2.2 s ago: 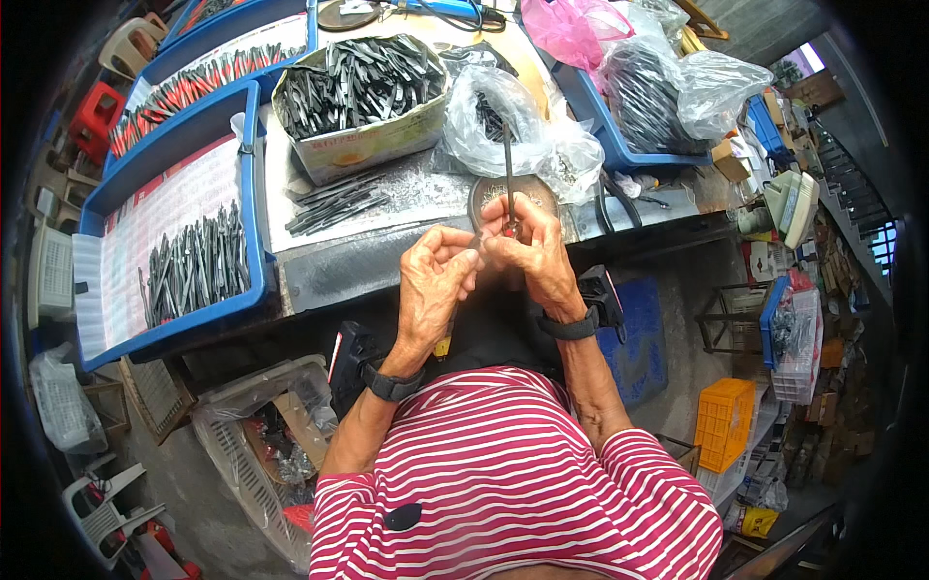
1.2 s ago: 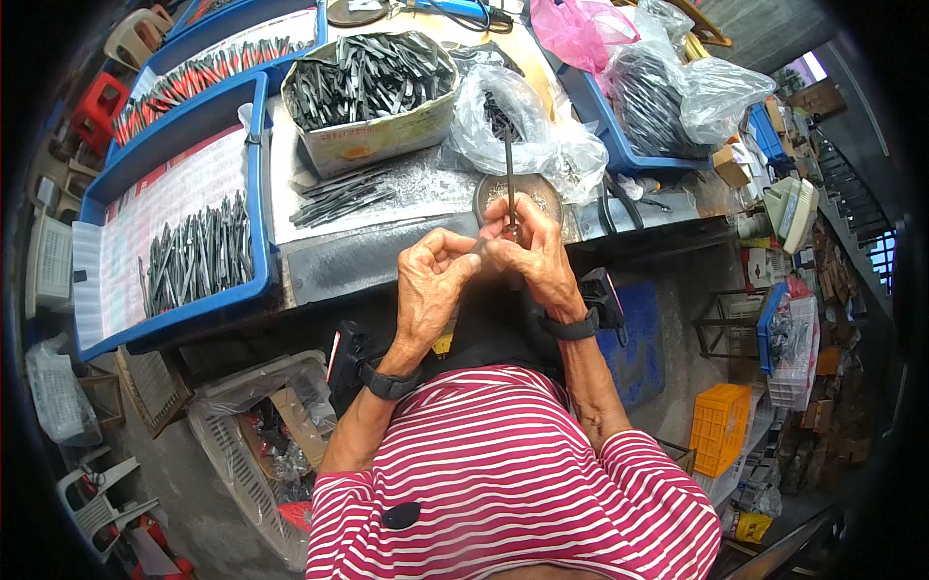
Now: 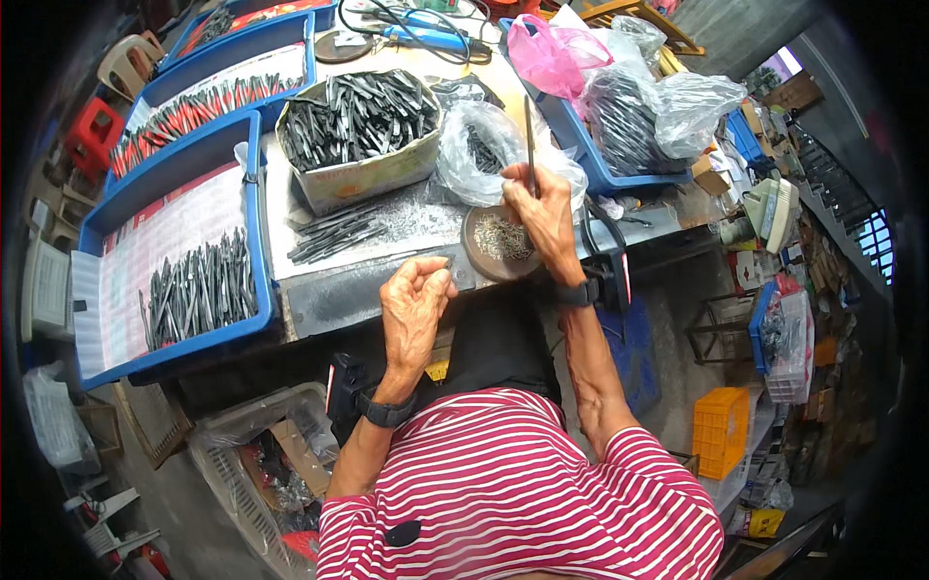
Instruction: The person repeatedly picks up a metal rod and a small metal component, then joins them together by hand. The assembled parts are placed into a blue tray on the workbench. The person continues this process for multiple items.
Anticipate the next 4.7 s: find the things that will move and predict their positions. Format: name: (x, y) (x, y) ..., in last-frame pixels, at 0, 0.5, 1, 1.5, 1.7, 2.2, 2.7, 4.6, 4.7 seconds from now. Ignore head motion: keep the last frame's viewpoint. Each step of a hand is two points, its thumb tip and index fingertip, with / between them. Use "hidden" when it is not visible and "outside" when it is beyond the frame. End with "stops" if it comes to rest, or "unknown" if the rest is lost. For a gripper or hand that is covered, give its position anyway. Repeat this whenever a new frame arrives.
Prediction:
long metal hand tool with dark handle: (531, 167) (479, 145) (479, 145) (477, 139) (476, 135) (476, 136) (516, 163) (515, 241) (515, 241)
slim dark metal rod: (449, 267) (448, 266) (452, 279) (450, 278) (449, 277) (447, 278) (442, 257) (438, 307) (438, 307)
left hand: (449, 273)/(449, 266) (451, 276)/(449, 262) (453, 281)/(455, 267) (451, 281)/(453, 268) (449, 280)/(452, 266) (448, 281)/(450, 268) (441, 263)/(440, 247) (464, 294)/(458, 279) (464, 294)/(458, 279)
right hand: (505, 186)/(502, 177) (477, 163)/(468, 135) (473, 169)/(462, 144) (473, 157)/(467, 143) (473, 147)/(472, 136) (474, 146)/(479, 137) (496, 183)/(496, 185) (493, 248)/(484, 247) (493, 247)/(484, 247)

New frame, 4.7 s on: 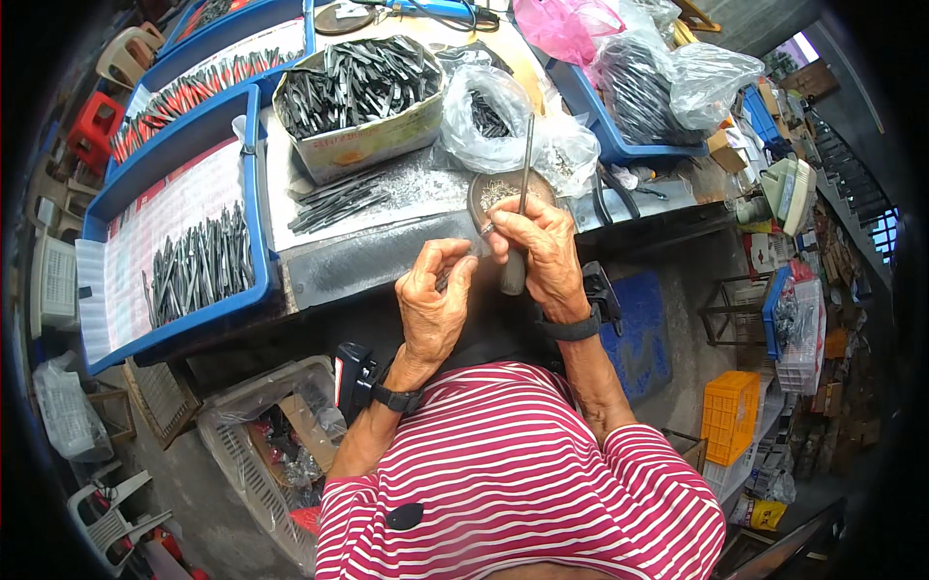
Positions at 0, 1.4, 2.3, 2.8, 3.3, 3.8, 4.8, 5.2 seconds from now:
long metal hand tool with dark handle: (523, 207) (525, 211) (513, 187) (541, 160) (545, 171) (557, 172) (576, 160) (619, 148)
slim dark metal rod: (443, 275) (477, 251) (445, 215) (447, 227) (452, 230) (451, 230) (458, 227) (459, 235)
left hand: (470, 262)/(464, 247) (468, 263)/(470, 256) (441, 229)/(440, 218) (443, 234)/(440, 226) (446, 236)/(447, 230) (447, 236)/(446, 227) (451, 237)/(449, 229) (455, 242)/(454, 238)
right hand: (499, 213)/(491, 213) (493, 225)/(495, 225) (491, 202)/(476, 198) (499, 179)/(491, 154) (499, 199)/(488, 169) (517, 190)/(513, 165) (542, 167)/(528, 148) (588, 160)/(575, 132)

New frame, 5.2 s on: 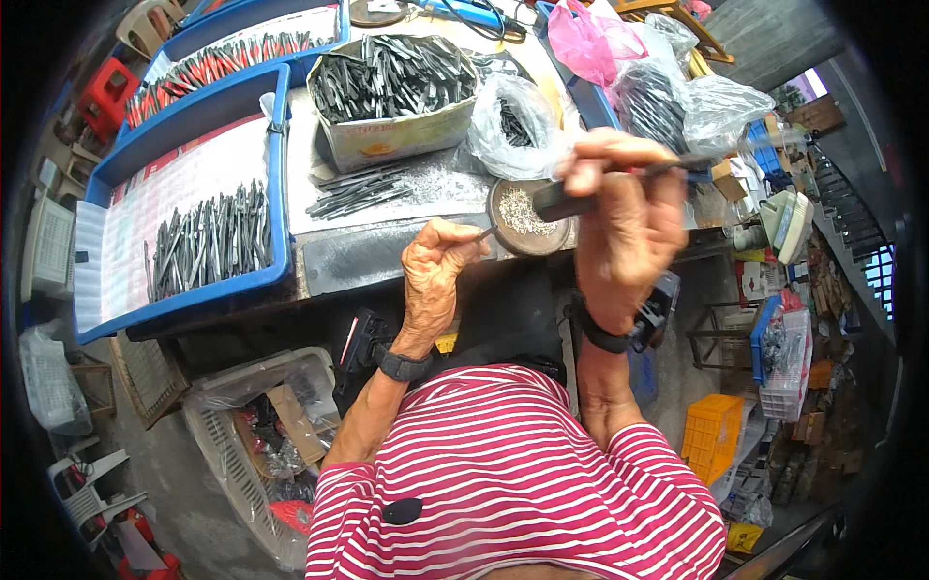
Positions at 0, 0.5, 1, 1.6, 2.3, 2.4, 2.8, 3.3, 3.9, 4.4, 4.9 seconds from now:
long metal hand tool with dark handle: (653, 170) (709, 211) (565, 209) (534, 229) (529, 228) (528, 228) (533, 220) (615, 168) (545, 174) (588, 176) (584, 184)
slim dark metal rod: (479, 236) (483, 236) (504, 235) (501, 247) (493, 248) (492, 247) (495, 245) (474, 224) (476, 231) (475, 224) (475, 219)
left hand: (475, 242)/(474, 238) (478, 243)/(476, 237) (478, 253)/(486, 240) (485, 275)/(492, 251) (473, 271)/(485, 251) (472, 269)/(485, 251) (483, 253)/(486, 243) (470, 229)/(469, 223) stops
right hand: (626, 177)/(616, 151) (686, 219)/(685, 182) (553, 213)/(536, 210) (518, 233)/(509, 249) (506, 232)/(500, 246) (506, 231)/(498, 246) (512, 227)/(501, 238) (583, 171)/(569, 148) (566, 196)/(563, 167) (541, 188)/(538, 170) (570, 182)/(563, 170)

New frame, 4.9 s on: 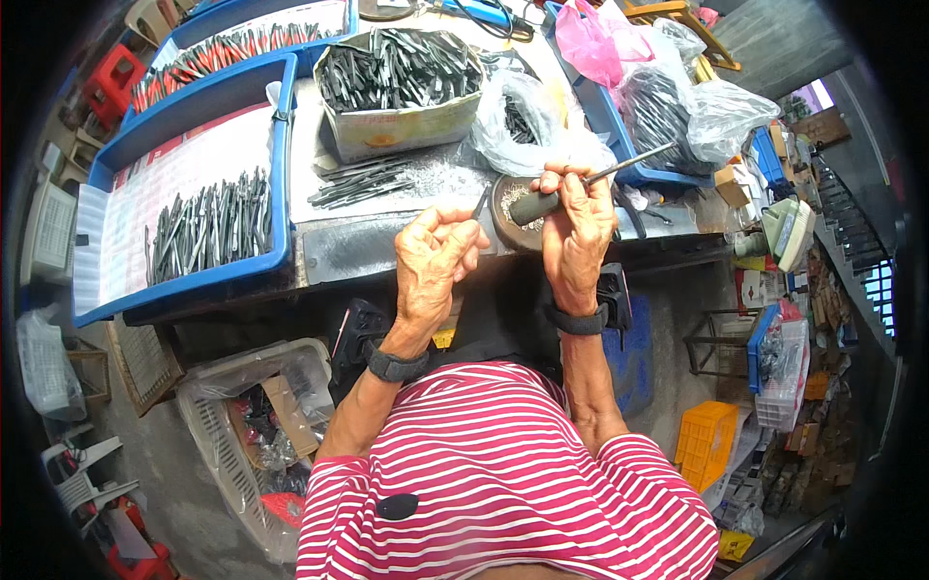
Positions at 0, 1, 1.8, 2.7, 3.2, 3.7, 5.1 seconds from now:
long metal hand tool with dark handle: (586, 181) (625, 199) (579, 178) (537, 219) (536, 229) (544, 225) (498, 215)
slim dark metal rod: (476, 213) (477, 225) (480, 233) (480, 238) (480, 239) (481, 245) (457, 204)
left hand: (473, 223)/(473, 214) (465, 229)/(480, 226) (471, 240)/(477, 230) (475, 247)/(475, 233) (474, 253)/(476, 237) (474, 257)/(477, 243) (448, 227)/(451, 212)
right hand: (573, 179)/(566, 167) (597, 208)/(597, 201) (575, 183)/(583, 177) (494, 244)/(499, 230) (491, 247)/(500, 231) (491, 249)/(504, 230) (462, 211)/(469, 193)

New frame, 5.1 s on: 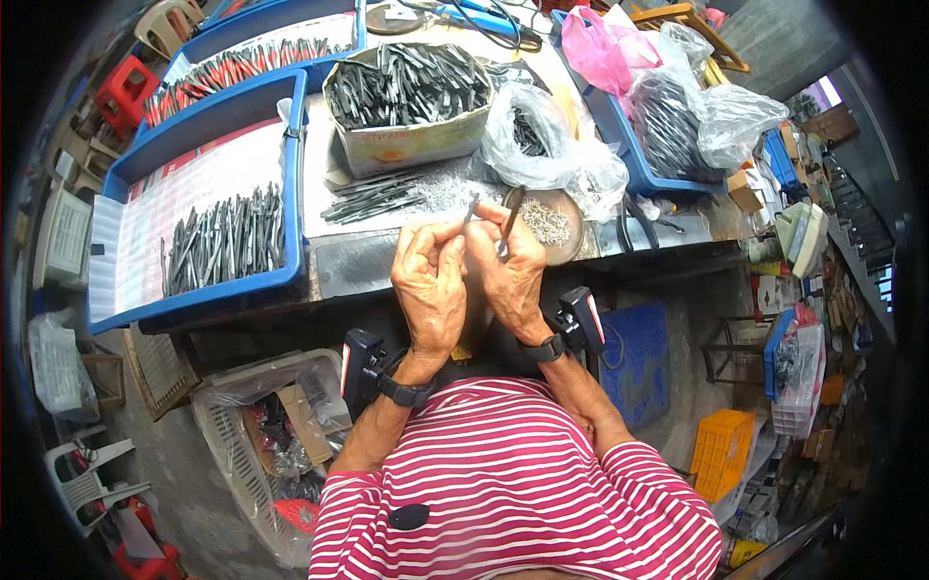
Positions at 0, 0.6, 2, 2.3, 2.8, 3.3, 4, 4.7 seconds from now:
long metal hand tool with dark handle: (508, 229) (501, 222) (525, 236) (532, 230) (523, 222) (499, 235) (505, 212) (476, 225)
slim dark metal rod: (467, 219) (462, 211) (461, 234) (463, 242) (466, 242) (464, 230) (454, 230) hidden
left hand: (459, 242)/(462, 227) (457, 233)/(458, 217) (459, 250)/(461, 235) (456, 256)/(460, 245) (459, 257)/(461, 246) (453, 252)/(459, 238) (445, 251)/(450, 239) (445, 254)/(451, 241)
right hand: (473, 226)/(479, 208) (466, 224)/(473, 202) (471, 242)/(472, 231) (472, 248)/(472, 239) (477, 245)/(473, 239) (468, 241)/(456, 249) (462, 240)/(460, 226) (458, 230)/(454, 246)

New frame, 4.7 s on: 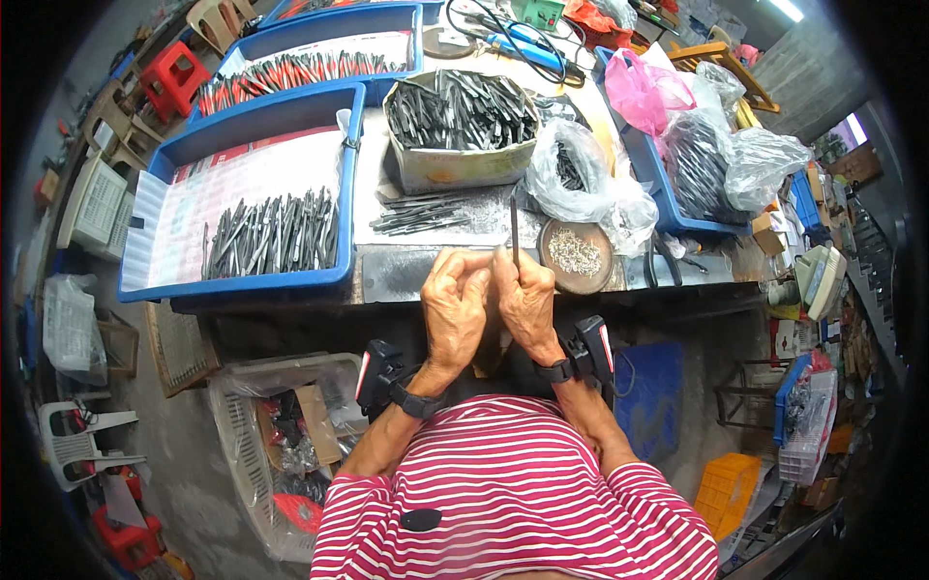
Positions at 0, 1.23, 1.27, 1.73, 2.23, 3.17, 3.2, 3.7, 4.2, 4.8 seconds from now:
long metal hand tool with dark handle: (515, 249) (571, 282) (573, 282) (616, 260) (587, 241) (600, 239) (601, 236) (597, 258) (558, 278) (582, 265)
slim dark metal rod: hidden hidden hidden (406, 96) (459, 165) (534, 299) (534, 299) (545, 284) stops
left hand: (485, 274)/(491, 262) (397, 100)/(416, 81) (396, 99)/(417, 81) (395, 95)/(411, 88) (454, 172)/(460, 153) (546, 279)/(546, 270) (546, 278)/(547, 270) (553, 269)/(552, 259) (547, 278)/(544, 265) (543, 287)/(543, 280)
right hand: (499, 252)/(493, 267) (554, 287)/(541, 302) (556, 287)/(543, 303) (600, 260)/(588, 269) (582, 257)/(585, 249) (581, 250)/(580, 253) (581, 249)/(579, 253) (567, 270)/(565, 265) (558, 289)/(561, 282) (553, 275)/(551, 275)

